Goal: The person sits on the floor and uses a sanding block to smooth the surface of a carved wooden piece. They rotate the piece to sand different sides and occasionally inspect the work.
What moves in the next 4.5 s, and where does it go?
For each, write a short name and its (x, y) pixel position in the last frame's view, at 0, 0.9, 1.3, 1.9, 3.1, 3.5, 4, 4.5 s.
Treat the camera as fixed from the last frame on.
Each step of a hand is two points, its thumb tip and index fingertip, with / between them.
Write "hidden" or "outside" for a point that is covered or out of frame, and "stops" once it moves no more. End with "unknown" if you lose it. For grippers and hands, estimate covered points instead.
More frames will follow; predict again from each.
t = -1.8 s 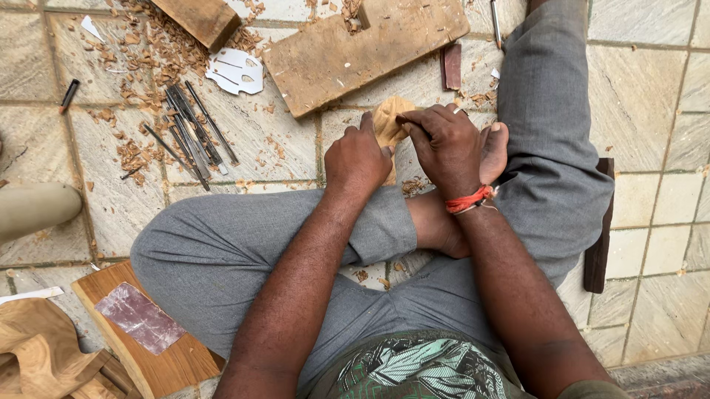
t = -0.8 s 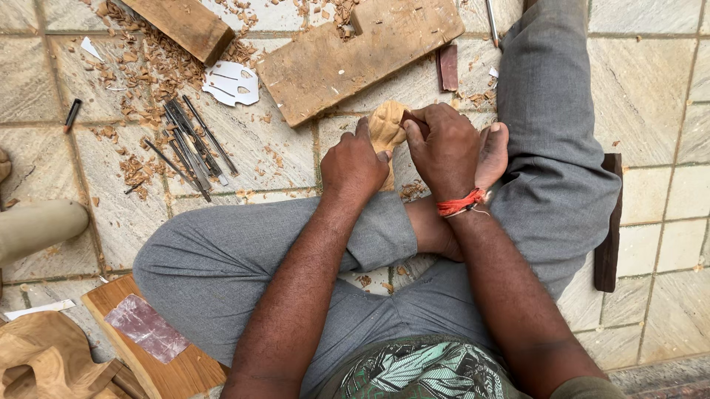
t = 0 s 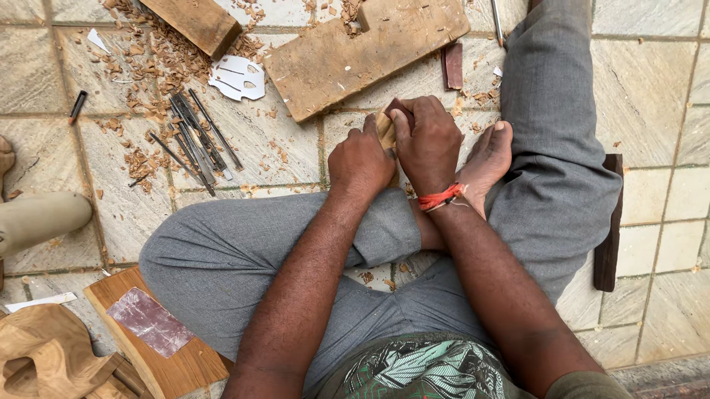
carved wooden paw-shaped leg: (385, 132) (395, 131) (402, 119) (387, 136) stops
folded maroon sandpaper piece: (395, 110) (413, 94) (442, 152) (392, 107) (387, 93) (394, 76) (378, 78) (384, 99)
small dark wooden sanding block: hidden (448, 137) (461, 130) (453, 127) (445, 122) (446, 118) (451, 122) (444, 123)
left hand: (390, 154)/(368, 116) (395, 155)/(369, 116) (416, 147)/(408, 118) (396, 114)/(381, 114) (395, 98)/(381, 96) (400, 84)/(379, 83) (388, 66)/(374, 71) (389, 102)/(375, 96)
right hand: (393, 109)/(403, 105) (412, 94)/(416, 86) (447, 139)/(434, 128) (471, 118)/(463, 112) (447, 125)/(440, 119) (447, 124)/(440, 117) (457, 124)/(453, 122) (430, 133)/(426, 126)

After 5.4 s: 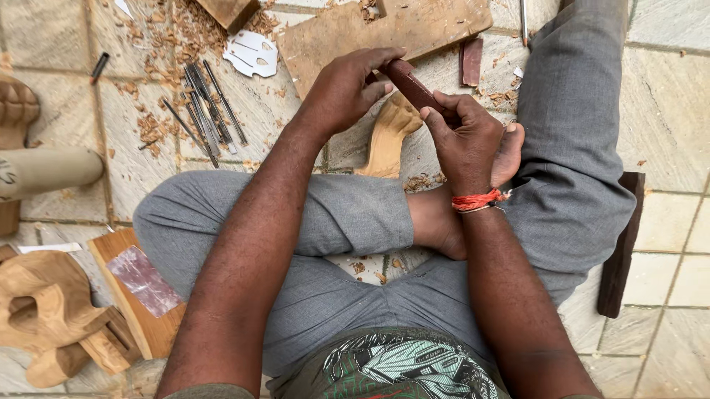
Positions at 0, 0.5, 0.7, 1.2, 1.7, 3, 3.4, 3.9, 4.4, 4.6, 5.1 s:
carved wooden paw-shaped leg: (390, 129) (390, 129) (390, 129) (390, 129) (390, 129) (390, 129) (390, 129) (406, 122) (408, 125) (405, 119) (412, 121)
folded maroon sandpaper piece: (406, 81) (392, 80) (392, 88) (386, 64) (391, 74) (419, 80) (445, 109) (433, 100) (429, 113) (428, 101) (454, 100)
small dark wooden sanding block: (433, 106) (418, 105) (418, 113) (410, 91) (416, 99) (464, 126) stops
left hand: (392, 88)/(399, 51) (387, 81)/(389, 63) (378, 84)/(378, 63) (375, 65)/(378, 44) (381, 70)/(382, 49) (397, 99)/(386, 68) (438, 159)/(429, 141) (419, 160)/(381, 133) stops
right hand: (425, 111)/(437, 98) (416, 114)/(425, 105) (409, 105)/(417, 101) (407, 101)/(416, 96) (407, 96)/(418, 94) (444, 83)/(450, 71) (455, 109)/(449, 101) (431, 109)/(438, 101) (427, 108)/(434, 104) (430, 104)/(437, 104) (456, 107)/(461, 99)

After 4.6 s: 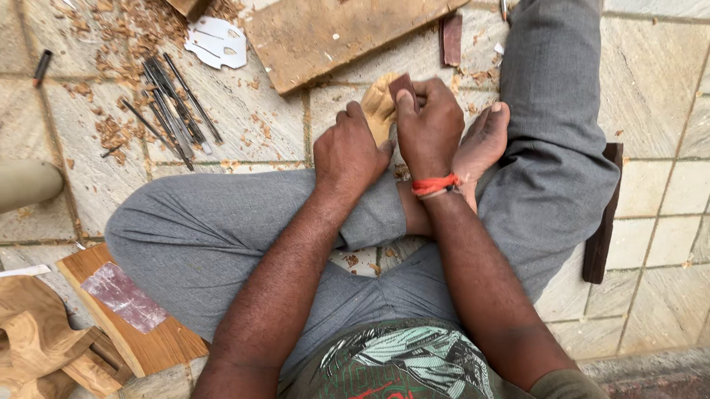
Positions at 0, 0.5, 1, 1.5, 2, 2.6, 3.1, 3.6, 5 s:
folded maroon sandpaper piece: (402, 88) (428, 85) (419, 75) (405, 83) (417, 100) (431, 76) (449, 79) (426, 94) (411, 78)
left hand: (391, 149)/(355, 118) (394, 148)/(356, 120) (393, 146)/(353, 118) (391, 145)/(351, 117) (391, 145)/(351, 117) (398, 146)/(350, 118) (375, 142)/(351, 105) (392, 141)/(359, 88) (395, 133)/(361, 79)
right hand: (404, 91)/(411, 89) (431, 93)/(436, 84) (418, 71)/(420, 67) (410, 84)/(414, 78) (419, 103)/(427, 92) (434, 77)/(432, 77) (445, 87)/(449, 63) (423, 119)/(423, 93) (415, 101)/(409, 81)

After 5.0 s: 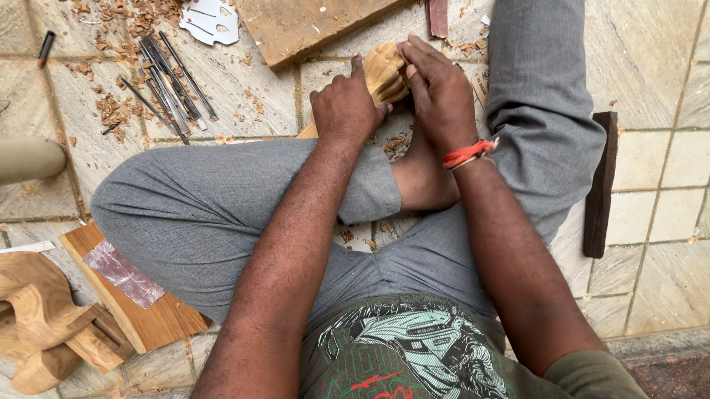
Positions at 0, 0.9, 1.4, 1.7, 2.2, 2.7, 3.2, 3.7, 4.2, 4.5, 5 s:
carved wooden paw-shaped leg: (382, 76) (387, 76) (381, 75) (382, 72) (383, 74) (380, 71) (380, 66) (382, 69) (390, 65) (387, 58) (362, 40)
folded maroon sandpaper piece: (403, 52) (409, 49) hidden hidden hidden hidden hidden hidden hidden hidden (423, 74)
left hand: (392, 114)/(355, 59) (394, 114)/(356, 60) (397, 110)/(359, 56) (395, 105)/(360, 56) (395, 103)/(361, 59) (392, 105)/(362, 62) (394, 103)/(361, 62) (395, 104)/(364, 61) (401, 100)/(366, 56) (397, 97)/(357, 63) (375, 83)/(340, 49)
right hand: (408, 76)/(401, 55) (412, 68)/(404, 50) (408, 74)/(416, 40) (404, 83)/(426, 45) (402, 89)/(420, 47) (401, 74)/(410, 33) (414, 72)/(408, 34) (412, 68)/(397, 43) (432, 41)/outside (451, 55)/(459, 24) (439, 69)/(446, 46)

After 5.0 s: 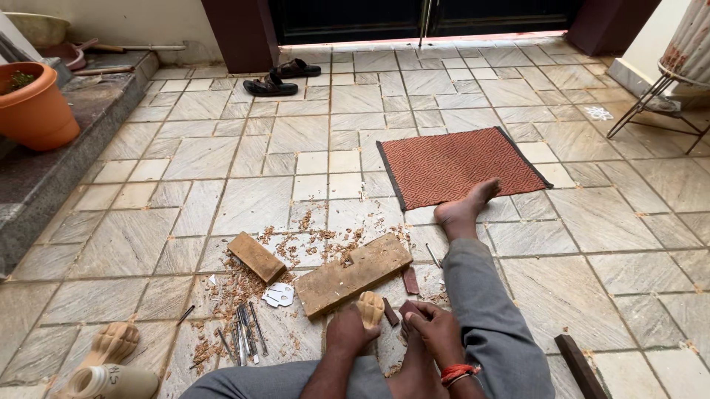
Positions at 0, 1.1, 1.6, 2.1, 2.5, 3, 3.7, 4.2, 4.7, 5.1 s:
carved wooden paw-shaped leg: (369, 310) (387, 308) stops
folded maroon sandpaper piece: (405, 323) (385, 292) (392, 297) (393, 289) (393, 290) (396, 292) (410, 297) (398, 291) (395, 291) (402, 294)
left hand: (380, 335)/(358, 317) (403, 325)/(373, 303) stops
right hand: (412, 317)/(416, 307) (387, 292)/(391, 285) (393, 298)/(395, 289) (394, 289)/(393, 282) (393, 291)/(391, 285) (400, 294)/(401, 287) (413, 297)/(413, 289) (403, 291)/(405, 286) stops

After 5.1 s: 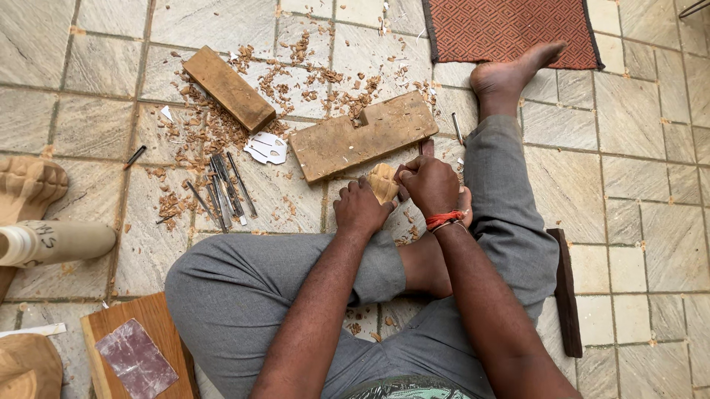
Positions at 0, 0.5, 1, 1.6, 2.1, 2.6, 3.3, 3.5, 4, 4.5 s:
folded maroon sandpaper piece: (399, 174) (399, 185) (399, 173) (406, 178) (402, 176) (393, 159) (394, 166) (394, 168) (389, 159) (382, 159)
right hand: (400, 170)/(404, 168) (404, 178)/(413, 176) (402, 176)/(411, 177) (408, 174)/(411, 177) (401, 175)/(408, 177) (397, 164)/(399, 158) (395, 167)/(398, 167) (394, 167)/(394, 167) (390, 158)/(390, 146) (383, 161)/(381, 156)

